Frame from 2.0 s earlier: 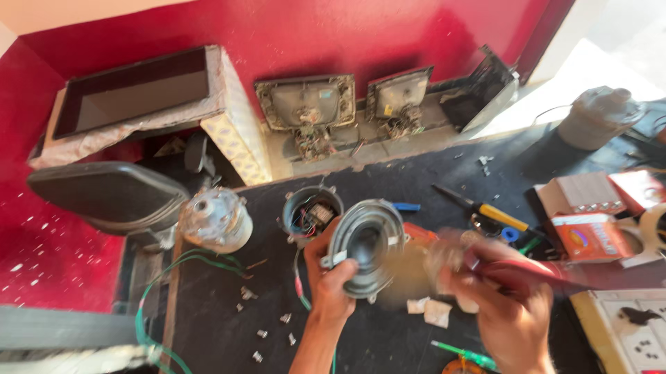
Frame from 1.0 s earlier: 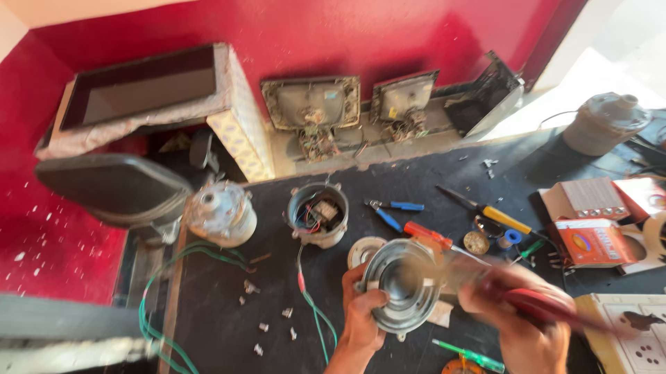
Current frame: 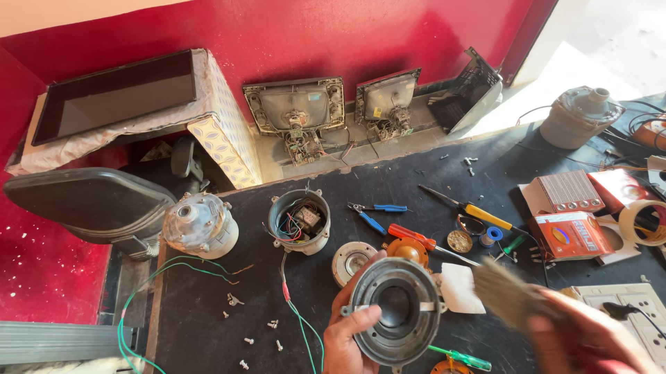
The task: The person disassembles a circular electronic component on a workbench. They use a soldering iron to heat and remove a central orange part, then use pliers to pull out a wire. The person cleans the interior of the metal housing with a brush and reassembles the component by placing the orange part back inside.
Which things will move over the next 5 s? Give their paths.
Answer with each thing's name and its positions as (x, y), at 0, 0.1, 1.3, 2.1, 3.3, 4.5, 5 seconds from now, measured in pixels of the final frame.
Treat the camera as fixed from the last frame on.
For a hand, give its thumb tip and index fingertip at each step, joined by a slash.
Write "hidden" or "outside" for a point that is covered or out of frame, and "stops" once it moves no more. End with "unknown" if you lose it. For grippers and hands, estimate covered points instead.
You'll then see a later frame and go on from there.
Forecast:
round grey metal housing cover: (394, 311) (393, 315) (390, 288) (384, 285) (370, 284) (370, 289) (374, 296)
paintbrush with dark red handle: (541, 310) (494, 304) (431, 304) (441, 317) (438, 295) (511, 289) (509, 307)
left hand: (366, 311)/(380, 259) (363, 303)/(380, 263) (336, 271)/(378, 258) (364, 288)/(374, 254) (347, 283)/(355, 253) (350, 286)/(357, 260) (345, 293)/(360, 266)
right hand: (539, 325)/(535, 299) (498, 332)/(489, 292) (399, 311)/(397, 298) (413, 332)/(410, 320) (422, 273)/(423, 255) (489, 279)/(485, 269) (486, 299)/(508, 307)

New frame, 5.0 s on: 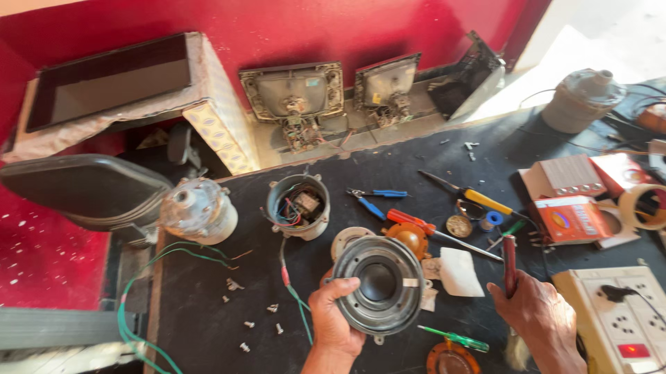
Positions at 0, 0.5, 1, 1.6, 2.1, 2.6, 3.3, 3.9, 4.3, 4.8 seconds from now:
round grey metal housing cover: (378, 285) (383, 291) (387, 300) (389, 307) (372, 280) (371, 267) (392, 278) (400, 289) stops
paintbrush with dark red handle: (513, 296) (499, 297) stops
left hand: (348, 281)/(363, 255) (351, 293)/(370, 259) (356, 303)/(381, 261) (362, 308)/(385, 265) (342, 279)/(358, 246) (343, 266)/(352, 241) (358, 259)/(369, 246) (369, 260)/(376, 256) (377, 264)/(381, 261) (376, 264)/(380, 257)
right hand: (490, 289)/(512, 296) (449, 270)/(445, 245) (411, 263)/(409, 244) (395, 262)/(398, 261) (420, 261)/(409, 240) (416, 258)/(409, 242) (422, 251)/(416, 246) (419, 250)/(413, 251) (412, 255)/(405, 257) (412, 256)/(405, 252)

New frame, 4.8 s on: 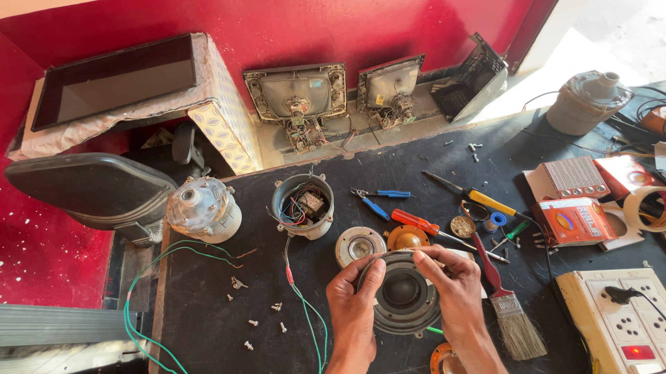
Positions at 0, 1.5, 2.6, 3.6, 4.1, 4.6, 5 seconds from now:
round grey metal housing cover: (401, 292) (396, 284) (388, 279) (398, 287) stops
left hand: (380, 263)/(383, 257) (381, 265)/(376, 249) (355, 254)/(358, 246) (375, 270)/(372, 257) (382, 273)/(376, 260) (380, 273)/(375, 263) (365, 265)/(369, 262)
right hand: (416, 256)/(409, 252) (437, 248)/(431, 238) (439, 277)/(441, 258) (436, 269)/(436, 258) (433, 268)/(434, 258) (432, 268)/(433, 261) (424, 271)/(433, 254)

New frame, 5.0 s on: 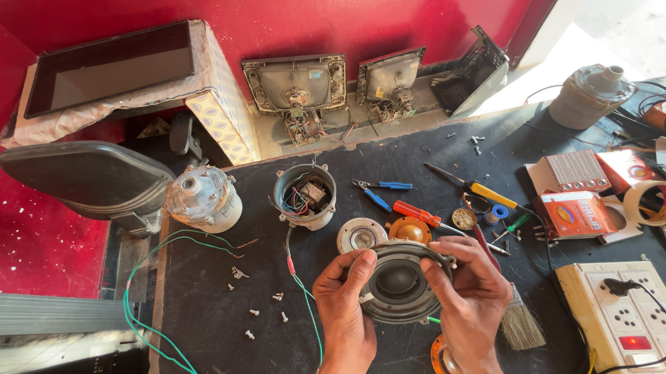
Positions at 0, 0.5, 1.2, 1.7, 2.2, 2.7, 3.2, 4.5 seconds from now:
round grey metal housing cover: (400, 282) (398, 283) (399, 284) (400, 286) (400, 291) (405, 292) (398, 293) (390, 302)
left hand: (366, 257)/(369, 254) (373, 262)/(373, 255) (375, 263)/(373, 255) (384, 267)/(380, 258) (397, 273)/(387, 259) (406, 278)/(401, 264) (370, 261)/(375, 254) (375, 263)/(371, 240)
right hand: (425, 263)/(434, 245) (428, 252)/(435, 249) (428, 248)/(432, 244) (424, 255)/(432, 249) (420, 259)/(422, 251) (424, 265)/(424, 252) (429, 259)/(427, 234) (428, 257)/(411, 242)

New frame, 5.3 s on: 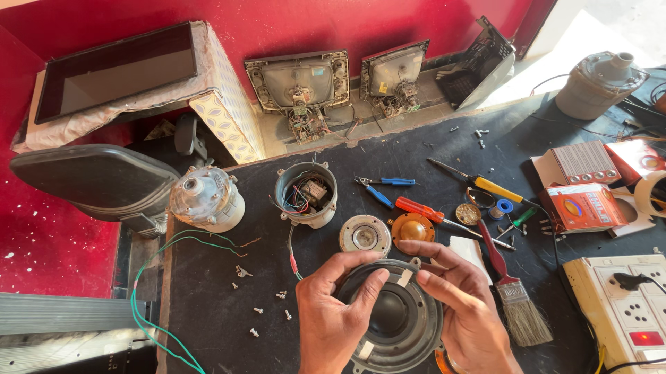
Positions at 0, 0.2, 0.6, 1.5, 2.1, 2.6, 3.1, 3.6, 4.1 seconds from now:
round grey metal housing cover: (390, 315) (391, 316) (388, 321) (386, 321) (386, 305) (389, 297) (385, 290) (376, 293) (372, 294)
left hand: (385, 273)/(377, 253) (382, 272)/(376, 251) (379, 271)/(377, 267) (363, 274)/(377, 266) (339, 263)/(368, 252) (318, 254)/(373, 248) (367, 281)/(361, 246) (365, 279)/(354, 245) (364, 280)/(356, 255)
right hand: (422, 274)/(405, 247) (418, 273)/(403, 253) (412, 276)/(399, 259) (411, 270)/(397, 257) (421, 260)/(400, 245) (418, 254)/(401, 241) (419, 256)/(405, 242) (378, 268)/(374, 251) (376, 269)/(375, 260)

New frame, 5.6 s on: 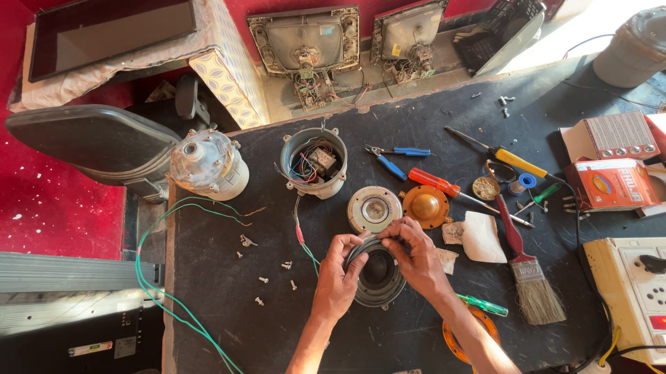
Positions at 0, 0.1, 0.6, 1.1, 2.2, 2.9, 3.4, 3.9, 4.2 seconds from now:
left hand: (366, 254)/(360, 242) (366, 254)/(361, 242) (367, 250)/(364, 235) (361, 246)/(364, 236) (364, 246)/(362, 239) (349, 246)/(348, 240) stops
right hand: (383, 243)/(382, 238) (384, 242)/(383, 238) (381, 238)/(382, 232) (376, 240)/(376, 232) (399, 233)/(395, 218) (387, 249)/(386, 239) (383, 246)/(384, 237) (384, 245)/(381, 232) (379, 243)/(379, 238)

